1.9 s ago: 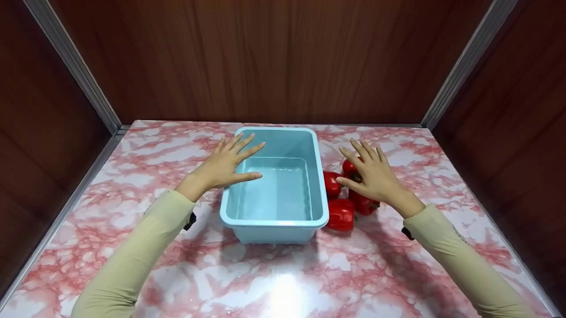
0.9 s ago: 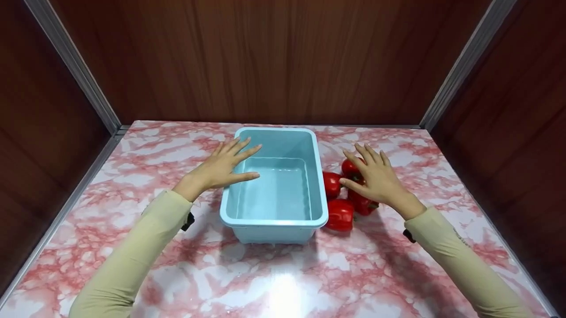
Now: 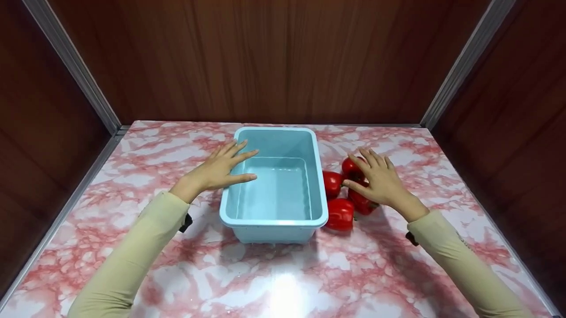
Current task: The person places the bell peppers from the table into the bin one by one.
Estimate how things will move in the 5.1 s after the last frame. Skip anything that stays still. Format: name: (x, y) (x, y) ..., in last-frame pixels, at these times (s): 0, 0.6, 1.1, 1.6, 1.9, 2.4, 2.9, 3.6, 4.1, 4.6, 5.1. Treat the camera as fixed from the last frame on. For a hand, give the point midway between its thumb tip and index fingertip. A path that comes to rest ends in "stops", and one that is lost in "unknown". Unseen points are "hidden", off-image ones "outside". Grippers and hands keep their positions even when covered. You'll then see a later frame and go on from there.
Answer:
right hand: (350, 166) (354, 170) (355, 172) (355, 175) (356, 176) (357, 177) (357, 179) (359, 183) stops

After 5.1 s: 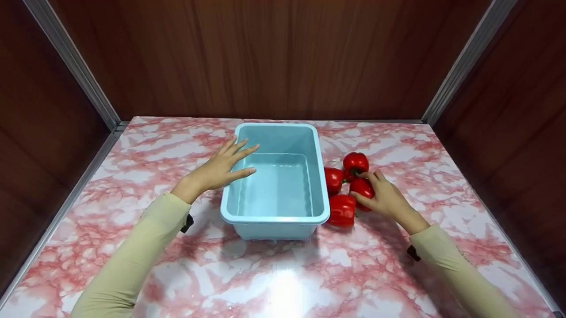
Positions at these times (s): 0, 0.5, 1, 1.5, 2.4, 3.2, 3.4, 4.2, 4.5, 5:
red bell pepper: (363, 193) (363, 192) (363, 191) (363, 189) (362, 184) (358, 182) (358, 182) (357, 180) stops
right hand: (360, 182) (360, 181) (361, 179) (360, 177) (359, 173) (355, 170) stops

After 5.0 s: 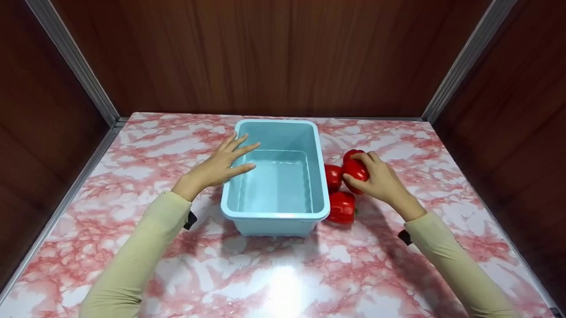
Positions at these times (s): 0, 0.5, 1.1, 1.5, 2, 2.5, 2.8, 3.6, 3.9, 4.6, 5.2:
red bell pepper: (356, 175) (356, 170) (357, 169) (357, 167) (357, 165) (354, 162) (354, 161) (350, 158) stops
right hand: (352, 164) (353, 161) (353, 160) (354, 158) (353, 157) (351, 154) (351, 152) (347, 150) (345, 149) (345, 147) (345, 145)

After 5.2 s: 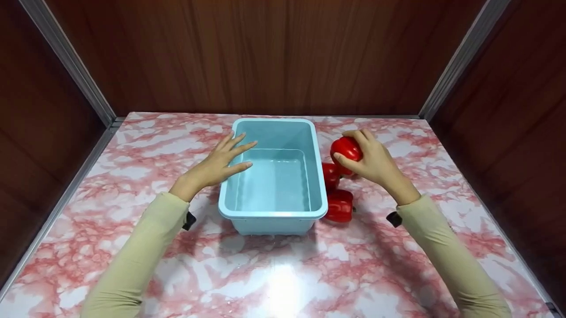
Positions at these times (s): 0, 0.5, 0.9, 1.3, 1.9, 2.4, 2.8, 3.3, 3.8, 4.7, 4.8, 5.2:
red bell pepper: (346, 152) (345, 151) (343, 150) (342, 148) (339, 147) (338, 147) (338, 146) (336, 147) (334, 147) (331, 147) stops
right hand: (343, 143) (341, 143) (340, 142) (339, 141) (335, 140) (335, 140) (333, 139) (332, 140) (330, 140) (326, 141) stops

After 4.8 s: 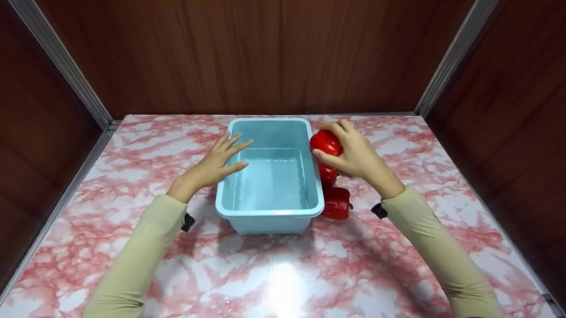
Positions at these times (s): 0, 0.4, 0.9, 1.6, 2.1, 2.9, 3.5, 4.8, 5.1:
red bell pepper: (325, 145) (322, 146) (321, 145) (319, 144) (316, 144) (311, 143) (308, 143) (302, 145) (301, 146)
right hand: (321, 139) (318, 140) (316, 140) (314, 138) (311, 138) (306, 138) (302, 138) (296, 140) (296, 141)

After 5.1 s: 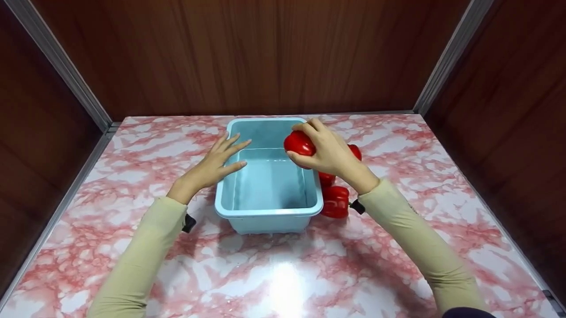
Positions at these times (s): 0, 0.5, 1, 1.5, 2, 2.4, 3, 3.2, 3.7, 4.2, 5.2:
red bell pepper: (300, 145) (299, 146) (298, 146) (295, 147) (292, 147) (290, 148) (288, 150) (287, 151) (285, 152) (282, 154) (272, 178)
right hand: (295, 140) (293, 141) (292, 141) (290, 142) (287, 142) (284, 144) (282, 145) (281, 146) (279, 148) (276, 150) (278, 142)

